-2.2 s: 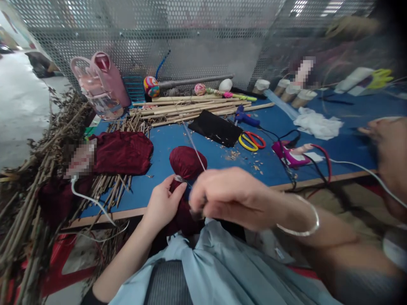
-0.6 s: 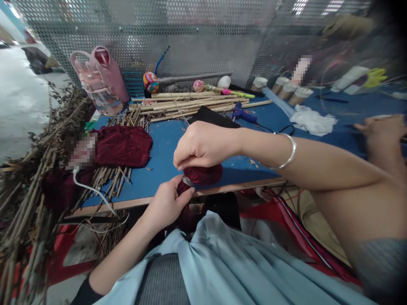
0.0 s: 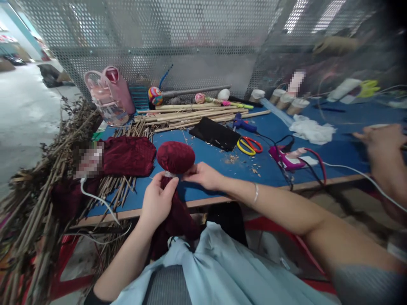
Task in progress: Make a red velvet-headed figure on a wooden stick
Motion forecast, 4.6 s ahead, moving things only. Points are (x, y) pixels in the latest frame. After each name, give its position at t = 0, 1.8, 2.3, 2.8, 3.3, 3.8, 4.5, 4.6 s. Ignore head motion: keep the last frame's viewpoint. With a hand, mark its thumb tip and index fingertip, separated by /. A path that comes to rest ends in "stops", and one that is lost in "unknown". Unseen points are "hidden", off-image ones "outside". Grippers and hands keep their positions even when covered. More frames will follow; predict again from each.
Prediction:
red velvet-headed figure on a wooden stick: (176, 159) (167, 150) (168, 151) (169, 151) (169, 150) (167, 152) (168, 151) (173, 152)
blue hot glue gun: (243, 125) hidden (193, 165) (193, 166) (215, 151) (235, 116) (239, 120) (239, 120)
thin pale string: (186, 140) (195, 146) (195, 146) (195, 146) (195, 146) (195, 146) (195, 146) (193, 172)
left hand: (178, 179)/(176, 177) (166, 163)/(169, 168) (165, 164)/(168, 172) (167, 164)/(168, 171) (167, 164)/(168, 172) (167, 164)/(170, 173) (169, 168)/(171, 175) (170, 167)/(171, 176)

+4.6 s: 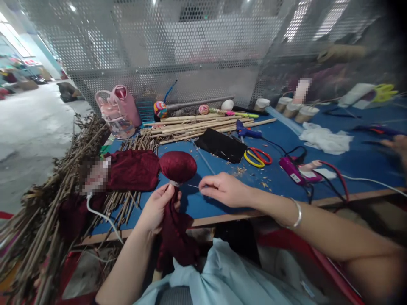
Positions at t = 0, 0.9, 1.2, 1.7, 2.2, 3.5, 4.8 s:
red velvet-headed figure on a wooden stick: (177, 169) (178, 173) (163, 167) (193, 192) (183, 172) (169, 172) (170, 178)
thin pale string: (198, 186) (195, 152) (207, 163) (190, 194) (185, 145) (192, 149) (195, 157)
left hand: (175, 185)/(176, 193) (176, 202)/(177, 193) (167, 189)/(162, 185) (196, 204)/(192, 201) (184, 199)/(179, 195) (172, 199)/(165, 191) (170, 201)/(161, 189)
right hand: (203, 191)/(201, 193) (189, 179)/(191, 182) (202, 192)/(202, 194) (190, 181)/(195, 183) (187, 184)/(188, 189) (184, 181)/(185, 185) (187, 184)/(185, 187)

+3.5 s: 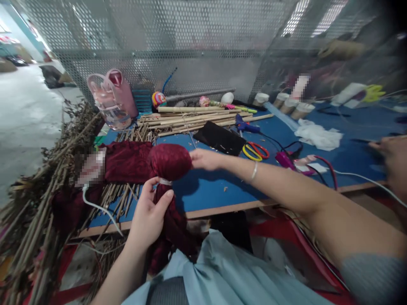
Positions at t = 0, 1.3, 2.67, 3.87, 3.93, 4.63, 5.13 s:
red velvet-headed figure on a wooden stick: (170, 164) (171, 170) (162, 156) (194, 165) (192, 164) (209, 180) (177, 163)
thin pale string: (192, 141) (196, 148) hidden (235, 141) (233, 141) (198, 188) (233, 151)
left hand: (174, 191)/(166, 183) (172, 193)/(162, 181) (167, 182)/(158, 170) (196, 187)/(190, 182) (198, 188)/(192, 183) (208, 200)/(203, 194) (180, 187)/(172, 179)

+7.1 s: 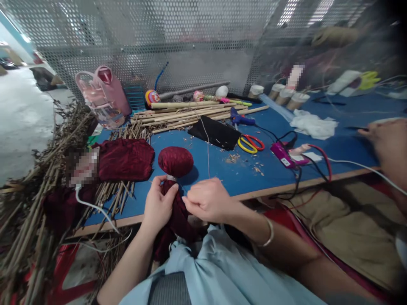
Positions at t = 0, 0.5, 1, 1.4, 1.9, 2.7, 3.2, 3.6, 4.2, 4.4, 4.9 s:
red velvet-headed figure on a wooden stick: (175, 163) (206, 179) (182, 165) (173, 159) (181, 193) (193, 170) (180, 161) (209, 182) (179, 164) (167, 157) (183, 168)
thin pale string: (208, 155) (195, 187) (201, 170) (206, 155) (199, 131) (194, 132) (201, 155) (195, 147) (185, 136) (191, 151) (197, 148)
left hand: (179, 184)/(173, 180) (201, 198)/(197, 191) (182, 190)/(176, 179) (178, 182)/(172, 177) (190, 193)/(186, 183) (186, 199)/(179, 181) (180, 187)/(175, 178) (201, 202)/(199, 195) (180, 188)/(172, 179) (173, 182)/(163, 177) (185, 192)/(180, 186)
right hand: (186, 196)/(201, 206) (176, 175)/(180, 175) unknown

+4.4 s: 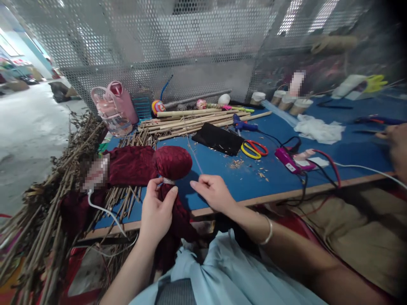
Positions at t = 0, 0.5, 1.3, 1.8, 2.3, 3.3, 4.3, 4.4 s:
red velvet-headed figure on a wooden stick: (173, 164) (188, 174) (182, 167) (194, 176) (175, 167) (179, 171) (212, 186) (196, 177)
thin pale string: (195, 158) (202, 155) (199, 149) (209, 148) (204, 157) hidden (197, 137) (194, 136)
left hand: (179, 187)/(169, 183) (190, 197)/(185, 191) (187, 188)/(184, 185) (204, 205)/(203, 201) (183, 189)/(179, 184) (188, 202)/(187, 193) (207, 208)/(208, 196) (193, 195)/(191, 182)
right hand: (190, 183)/(204, 193) (191, 201)/(200, 202) (214, 187)/(210, 204) (193, 201)/(218, 201) (189, 179)/(205, 190) unknown

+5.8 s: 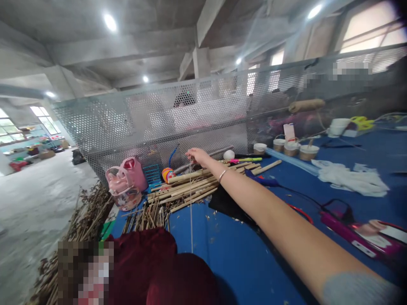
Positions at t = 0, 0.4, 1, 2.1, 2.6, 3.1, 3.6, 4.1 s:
red velvet-headed figure on a wooden stick: hidden hidden (173, 304) (231, 255) (223, 239) (221, 225) (220, 209) (224, 183)
thin pale string: (191, 203) (190, 183) (225, 224) (300, 256) (300, 256) outside outside outside
right hand: (185, 155)/(185, 156) (187, 121)/(189, 126) (242, 152)/(238, 152) outside/(222, 271) (232, 290)/(225, 253) outside outside/(245, 280) (267, 233)/(270, 239)

